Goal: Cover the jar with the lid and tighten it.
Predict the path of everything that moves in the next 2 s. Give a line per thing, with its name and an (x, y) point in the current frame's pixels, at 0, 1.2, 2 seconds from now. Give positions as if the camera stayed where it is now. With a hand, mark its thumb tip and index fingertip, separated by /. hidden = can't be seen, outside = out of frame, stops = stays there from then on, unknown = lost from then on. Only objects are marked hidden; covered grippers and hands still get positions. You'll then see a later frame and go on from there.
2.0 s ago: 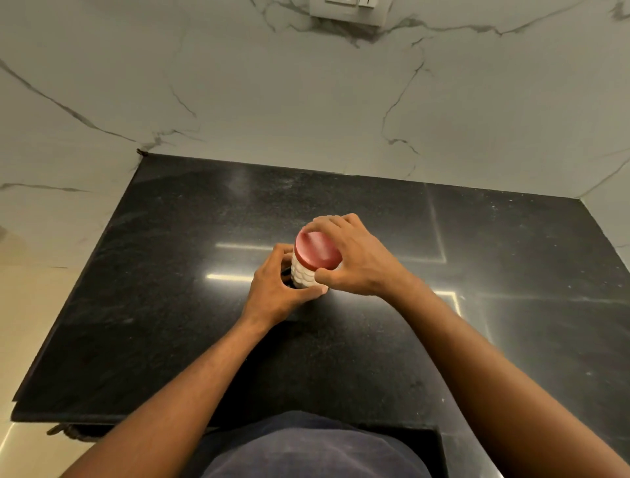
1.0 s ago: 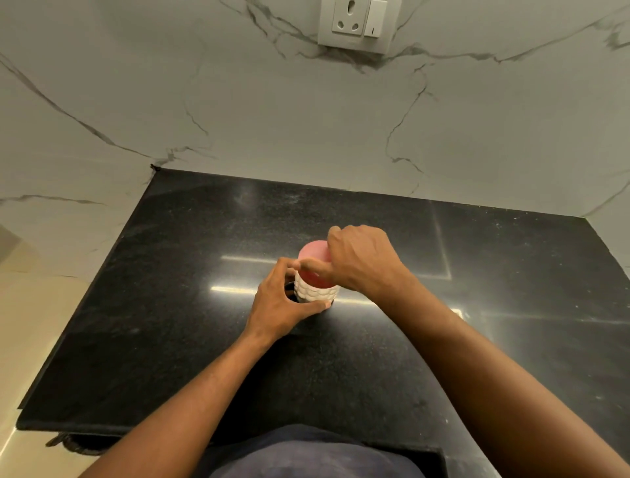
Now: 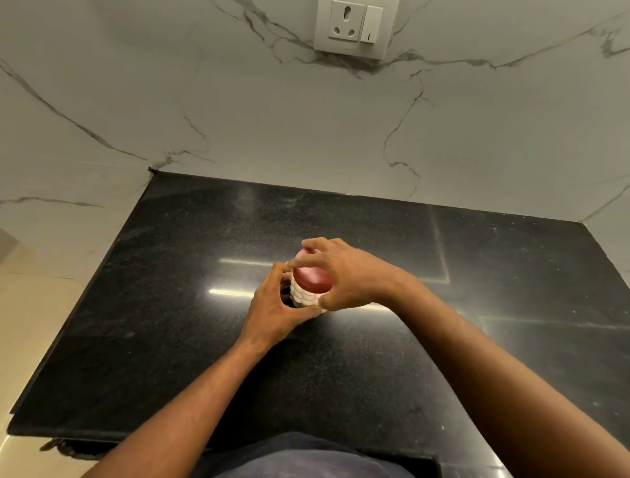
right hand: (321, 302)/(288, 262) (320, 297)/(284, 258) (287, 280)/(314, 252)

